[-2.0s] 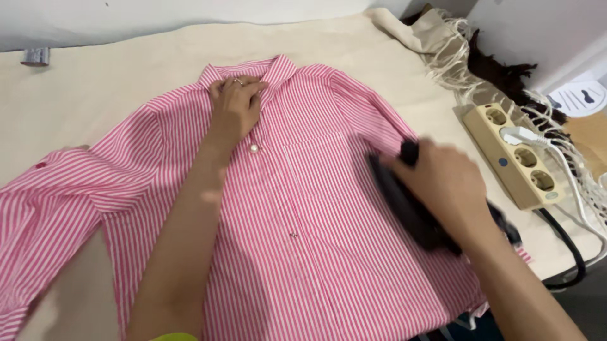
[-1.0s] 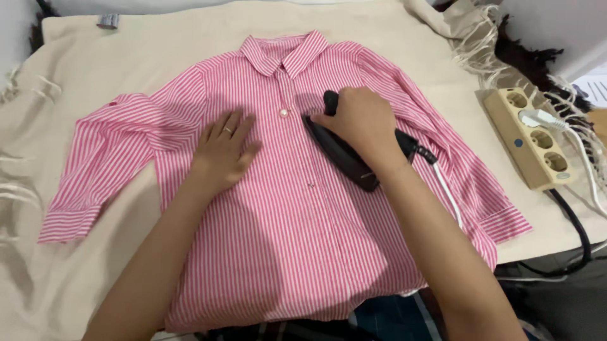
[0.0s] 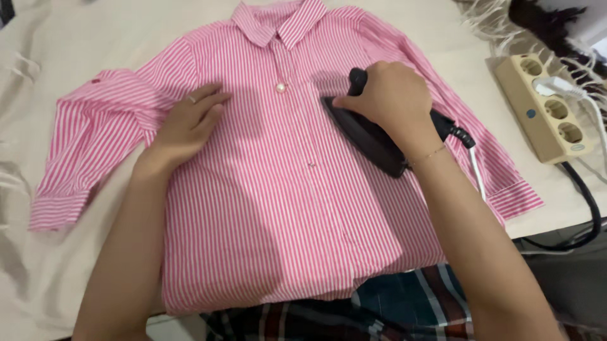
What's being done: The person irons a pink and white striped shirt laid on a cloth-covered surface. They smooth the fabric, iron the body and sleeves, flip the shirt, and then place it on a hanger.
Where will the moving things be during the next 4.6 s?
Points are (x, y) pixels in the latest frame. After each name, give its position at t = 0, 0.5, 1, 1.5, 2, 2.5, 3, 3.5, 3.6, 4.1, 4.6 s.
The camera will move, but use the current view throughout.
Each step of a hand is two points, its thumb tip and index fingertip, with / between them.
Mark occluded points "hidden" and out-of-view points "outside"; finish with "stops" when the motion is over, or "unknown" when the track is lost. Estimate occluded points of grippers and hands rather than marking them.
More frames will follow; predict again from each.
pink and white striped shirt: (302, 152) (302, 152) (307, 156) (310, 156) (303, 140) (301, 144) (300, 144) (297, 147) (296, 150) (301, 149) (293, 142)
black clothes iron: (381, 133) (443, 216) (428, 134) (246, 140) (221, 159) (203, 156) (202, 139) (305, 118) (309, 122) (276, 132) (225, 71)
left hand: (221, 109)/(227, 97) (219, 114)/(224, 98) (161, 110)/(150, 133) (134, 113)/(124, 115) (127, 118)/(110, 107) (122, 119)/(110, 106) (113, 112)/(106, 103) (108, 100)/(101, 107) (126, 102)/(123, 107) (158, 104)/(163, 94) (141, 105)/(151, 89)
right hand: (333, 107)/(373, 91) (392, 194)/(429, 189) (390, 107)/(427, 104) (193, 148)/(221, 112) (190, 184)/(200, 152) (145, 175)/(163, 136) (140, 146)/(167, 116) (253, 122)/(287, 99) (263, 129)/(295, 106) (238, 129)/(257, 103) (182, 39)/(202, 20)

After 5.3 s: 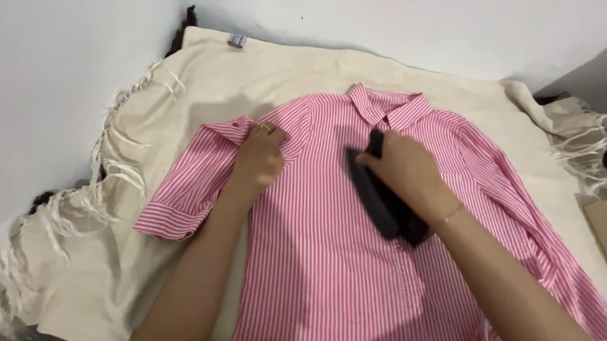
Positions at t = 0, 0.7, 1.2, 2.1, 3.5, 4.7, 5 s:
pink and white striped shirt: (384, 223) (382, 227) (393, 227) (380, 215) (401, 245) stops
black clothes iron: (387, 194) (363, 152) (342, 260) (338, 315) (400, 291) outside outside
left hand: (276, 152)/(286, 140) (276, 149)/(287, 138) (257, 149)/(266, 137) outside (237, 314)/(231, 304) (401, 283)/(411, 249) (413, 293)/(424, 251)
right hand: (359, 162)/(388, 154) (347, 114)/(368, 110) (296, 252)/(321, 229) outside/(319, 304) (363, 310)/(382, 282) outside outside

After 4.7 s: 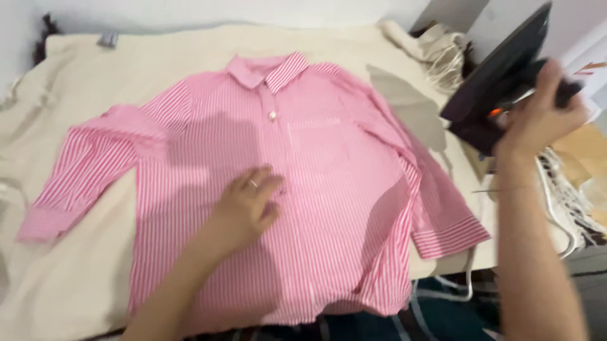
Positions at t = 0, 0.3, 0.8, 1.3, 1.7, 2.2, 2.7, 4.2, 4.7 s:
pink and white striped shirt: (275, 185) (275, 185) (275, 185) (285, 167) (281, 164) (275, 90) (268, 113) (273, 127) (271, 129)
black clothes iron: (503, 90) (466, 100) (471, 98) stops
left hand: (278, 207)/(280, 177) (297, 214)/(299, 176) (260, 188)/(260, 159) (189, 89)/(160, 63) (179, 62)/(167, 61) outside (181, 159)/(159, 126) (264, 213)/(268, 205) (278, 220)/(274, 210)
right hand: (558, 65)/(550, 85) (509, 94)/(493, 108) (563, 141)/(565, 117) (350, 88)/(364, 71) (353, 47)/(352, 49) outside (369, 168)/(374, 138) (312, 203)/(312, 192) (328, 212)/(328, 201)

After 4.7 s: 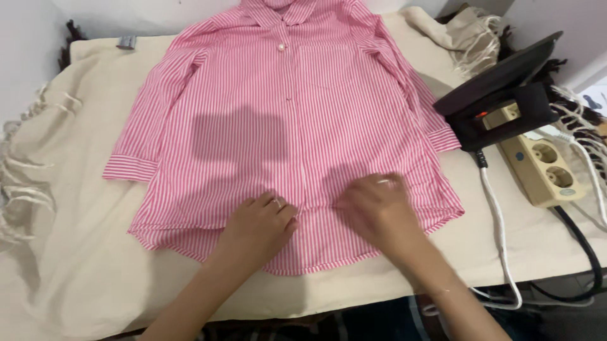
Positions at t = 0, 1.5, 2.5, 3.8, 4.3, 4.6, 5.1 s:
pink and white striped shirt: (289, 133) (299, 126) (289, 127) (287, 114) (289, 123) (287, 124) (282, 125)
black clothes iron: (498, 98) (507, 93) (360, 139) (420, 141) (379, 133) (394, 203) (353, 123)
left hand: (296, 222)/(292, 212) (298, 162)/(293, 159) (299, 187)/(290, 187) (292, 191)/(288, 184) (302, 204)/(290, 197) (287, 190)/(276, 185) (285, 194)/(274, 185)
right hand: (346, 213)/(345, 203) (535, 81)/(528, 97) (319, 120)/(354, 108) (370, 144)/(398, 127) (342, 110)/(372, 100) (352, 198)/(380, 180) (313, 96)/(344, 87)

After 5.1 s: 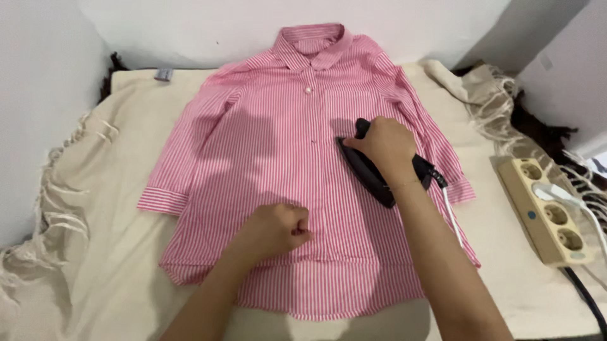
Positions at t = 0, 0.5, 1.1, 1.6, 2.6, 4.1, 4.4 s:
black clothes iron: (379, 169) (426, 253) (378, 218) (289, 205) (253, 234) (250, 240) (248, 240)
left hand: (310, 239)/(299, 228) (314, 245)/(303, 235) (196, 203)/(190, 199) (174, 253)/(170, 262) (170, 251)/(166, 259) (170, 282)/(163, 270) (171, 282)/(163, 271)
right hand: (343, 143)/(374, 136) (386, 236)/(415, 238) (344, 201)/(381, 196) (244, 202)/(270, 181) (219, 250)/(235, 220) (195, 245)/(229, 225) (196, 245)/(228, 225)

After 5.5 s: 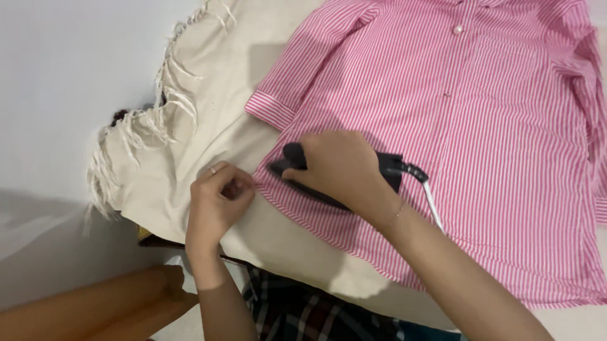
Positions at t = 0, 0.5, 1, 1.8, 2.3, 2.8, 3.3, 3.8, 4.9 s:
black clothes iron: (332, 175) (311, 177) (432, 227) (408, 198) (463, 222) outside outside outside outside
left hand: (249, 188)/(246, 181) (207, 181)/(210, 170) (212, 163)/(224, 160) (303, 117)/(298, 108) (296, 115)/(287, 111) (465, 170)/(484, 140) (597, 206)/outside outside outside
right hand: (285, 181)/(314, 161) (262, 184)/(285, 161) (376, 213)/(413, 209) (357, 184)/(389, 175) (414, 192)/(446, 191) outside outside outside outside

